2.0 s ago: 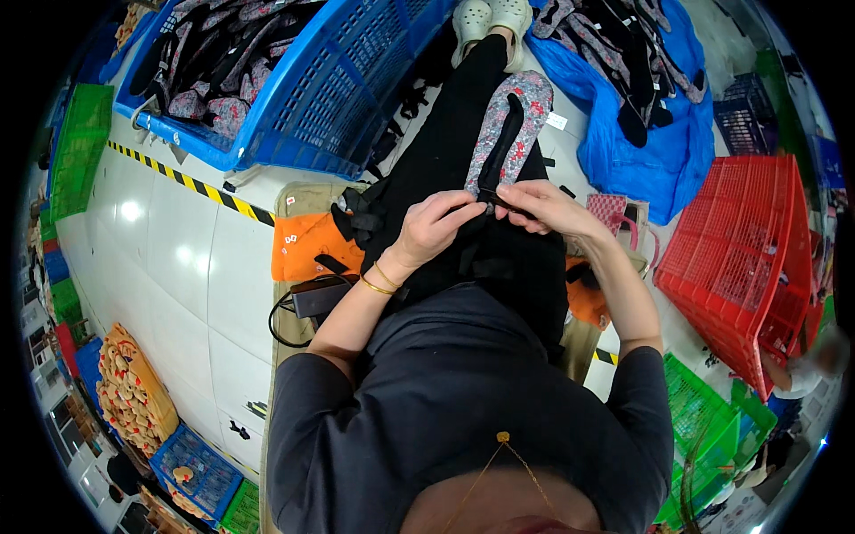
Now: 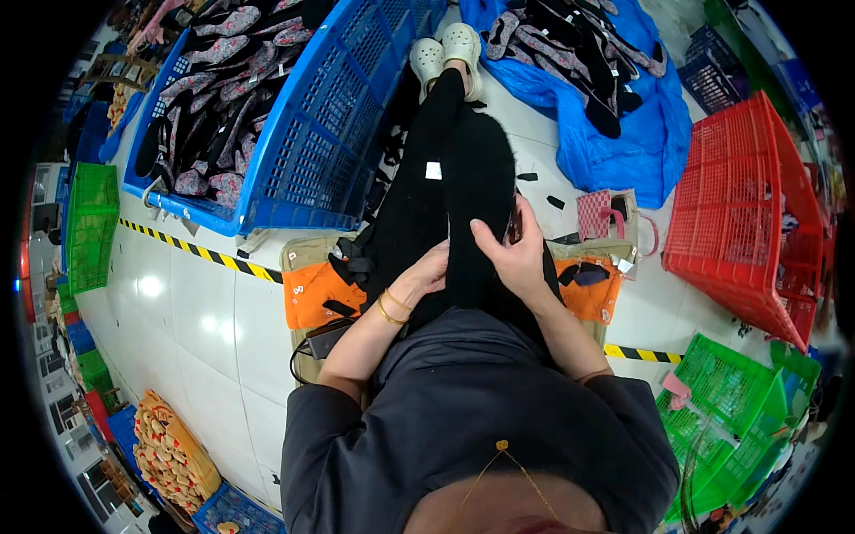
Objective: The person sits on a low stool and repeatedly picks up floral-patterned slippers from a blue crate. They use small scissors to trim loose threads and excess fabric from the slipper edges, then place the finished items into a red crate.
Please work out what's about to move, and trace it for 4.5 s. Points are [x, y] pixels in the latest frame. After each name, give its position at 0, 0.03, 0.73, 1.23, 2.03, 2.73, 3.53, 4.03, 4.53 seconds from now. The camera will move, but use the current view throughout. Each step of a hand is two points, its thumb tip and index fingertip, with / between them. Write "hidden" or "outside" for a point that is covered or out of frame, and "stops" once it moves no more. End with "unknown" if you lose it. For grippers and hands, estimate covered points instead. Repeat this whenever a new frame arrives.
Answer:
floral slipper with black sole: [478, 200] [477, 200] [472, 203] [484, 212] [482, 210] [491, 205] [493, 203] [573, 61] [586, 69]
small dark thread scissors: [516, 224] [513, 224] [524, 194] [525, 193] [525, 193] hidden hidden hidden [569, 183]
left hand: [470, 238]/[487, 239] [469, 234]/[486, 235] [463, 234]/[476, 215] [470, 245]/[474, 222] [469, 240]/[474, 220] [473, 242]/[464, 217] [476, 247]/[465, 213] [247, 140]/[243, 127] [214, 143]/[205, 138]
right hand: [475, 224]/[495, 192] [475, 225]/[495, 194] [504, 193]/[516, 174] [516, 158]/[527, 180] [528, 198]/[526, 184] [566, 167]/[562, 167] [527, 168]/[536, 158] [617, 107]/[605, 105] [561, 165]/[558, 164]

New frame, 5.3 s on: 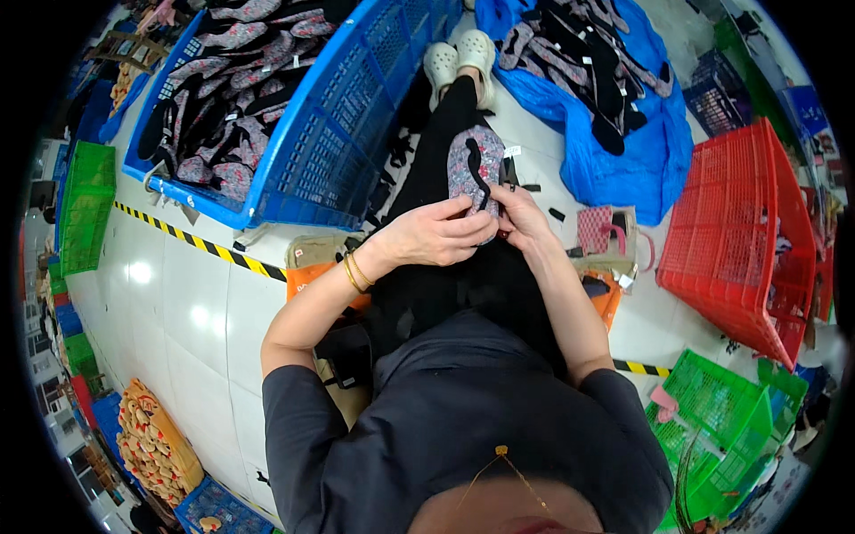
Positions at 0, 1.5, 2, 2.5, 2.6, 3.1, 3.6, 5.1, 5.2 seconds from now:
small dark thread scissors: [509, 176] [509, 218] [495, 201] [487, 199] [488, 199] [492, 222] [488, 223] [498, 213] [498, 213]
left hand: [462, 242]/[470, 238] [455, 202]/[455, 196] [470, 183]/[472, 176] [476, 179]/[482, 174] [477, 179]/[483, 174] [473, 197]/[480, 195] [460, 248]/[461, 242] [472, 231]/[470, 213] [477, 223]/[470, 215]
right hand: [488, 182]/[486, 189] [508, 229]/[518, 203] [499, 214]/[506, 191] [492, 210]/[506, 198] [492, 209]/[507, 198] [500, 231]/[512, 215] [495, 234]/[501, 214] [482, 227]/[483, 204] [482, 226]/[484, 204]

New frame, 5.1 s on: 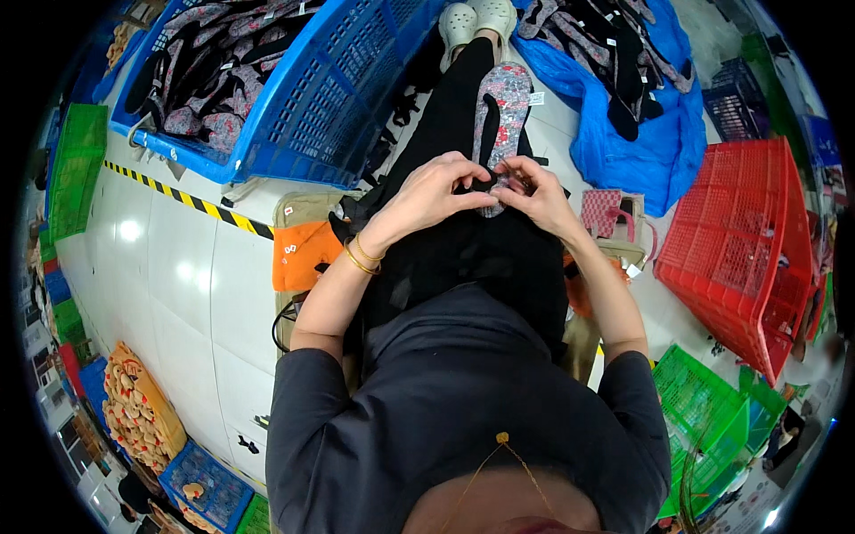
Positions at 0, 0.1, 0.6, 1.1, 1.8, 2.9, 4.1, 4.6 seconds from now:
floral slipper with black sole: [500, 136] [501, 137] [502, 139] [504, 137] [506, 139] [494, 133] [481, 110] [509, 116]
small dark thread scissors: [513, 183] [513, 182] [511, 182] [503, 175] [524, 161] [533, 188] [531, 208] [549, 210]
left hand: [485, 199]/[484, 179] [491, 191]/[483, 181] [479, 174]/[473, 173] [485, 177]/[478, 172] [475, 200]/[477, 175] [501, 186]/[508, 157] [488, 118]/[493, 106] [442, 135]/[470, 151]
right hand: [495, 195]/[498, 171] [495, 194]/[499, 171] [512, 191]/[516, 179] [507, 186]/[524, 175] [518, 173]/[530, 160] [528, 199]/[543, 182] [540, 146]/[511, 150] [557, 165]/[524, 168]

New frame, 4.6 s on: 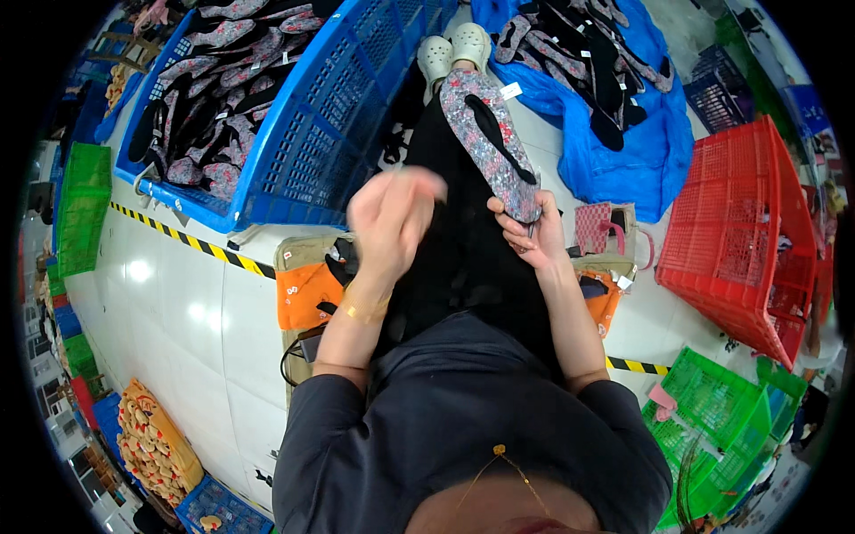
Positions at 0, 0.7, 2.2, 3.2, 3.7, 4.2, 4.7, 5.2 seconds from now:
floral slipper with black sole: [490, 144] [508, 149] [463, 195] [604, 81] stops
floral slipper with black sole: hidden hidden hidden hidden [353, 53] [512, 144] [477, 167] [478, 167]
small dark thread scissors: [529, 234] [550, 216] hidden hidden [539, 132] [559, 166] [511, 223] [497, 202]
left hand: [404, 182]/[433, 193] [456, 180]/[429, 101] [427, 187]/[440, 175] [186, 146]/[186, 141] [231, 80]/[226, 57] [484, 151]/[483, 114] [478, 196]/[481, 180] [463, 219]/[468, 208]
right hand: [532, 189]/[500, 196] [523, 225]/[522, 196] [470, 245]/[478, 212] [548, 164]/[543, 156] [530, 121]/[515, 106] [528, 171]/[547, 146] [503, 220]/[502, 204] [486, 204]/[478, 184]

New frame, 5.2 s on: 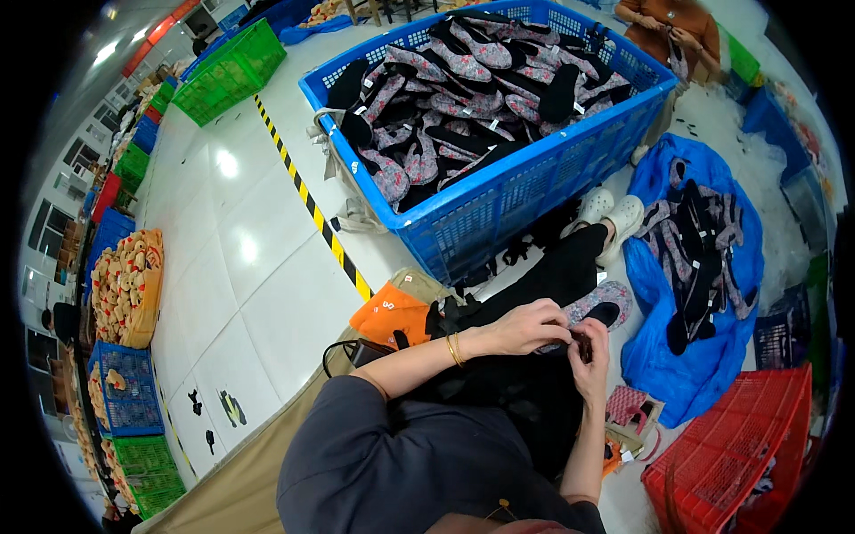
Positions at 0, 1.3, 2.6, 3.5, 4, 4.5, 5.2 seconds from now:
floral slipper with black sole: [589, 315] [577, 315] [577, 317] [577, 317] [575, 320] stops
small dark thread scissors: [584, 347] [546, 358] [537, 362] [567, 375] [551, 377] [538, 375] [544, 387]
left hand: [557, 345]/[567, 339] [522, 366]/[533, 364] [511, 365]/[525, 363] [538, 366]/[533, 358] [522, 374]/[519, 367] [523, 377]/[526, 355] [524, 377]/[525, 371]
right hand: [574, 344]/[580, 327] [546, 369]/[558, 354] [542, 372]/[548, 360] [553, 372]/[563, 361] [544, 386]/[560, 373] [535, 383]/[548, 375] [545, 395]/[558, 383]

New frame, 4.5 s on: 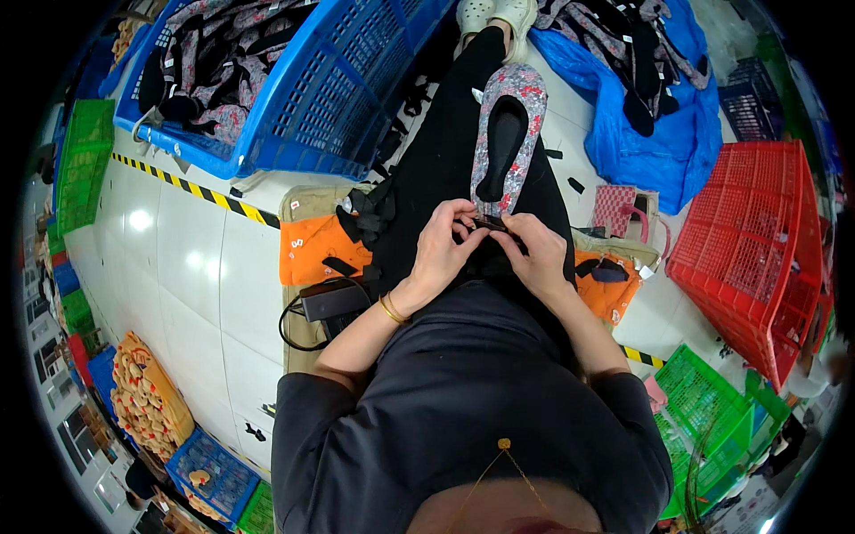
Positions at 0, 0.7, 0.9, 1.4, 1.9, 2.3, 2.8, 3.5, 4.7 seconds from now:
floral slipper with black sole: [508, 140] [507, 145] [507, 144] [491, 130] [507, 174] [499, 184] [501, 191] [491, 194] [500, 207]
small dark thread scissors: [496, 224] [512, 234] [537, 223] [581, 189] [549, 199] [572, 167] [559, 172] hidden [564, 156]
left hand: [482, 233]/[471, 207] [482, 234]/[479, 227] [491, 270]/[482, 262] [474, 166]/[475, 139] [483, 162]/[505, 163] [487, 171]/[511, 172] [492, 179]/[507, 175] [478, 168]/[504, 195] [495, 184]/[510, 196]
right hand: [498, 234]/[508, 219] [518, 242]/[525, 224] [530, 232]/[542, 212] [554, 181]/[547, 168] [509, 206]/[518, 190] [574, 173]/[558, 155] [550, 178]/[551, 164] [541, 189]/[542, 176] [557, 163]/[561, 153]

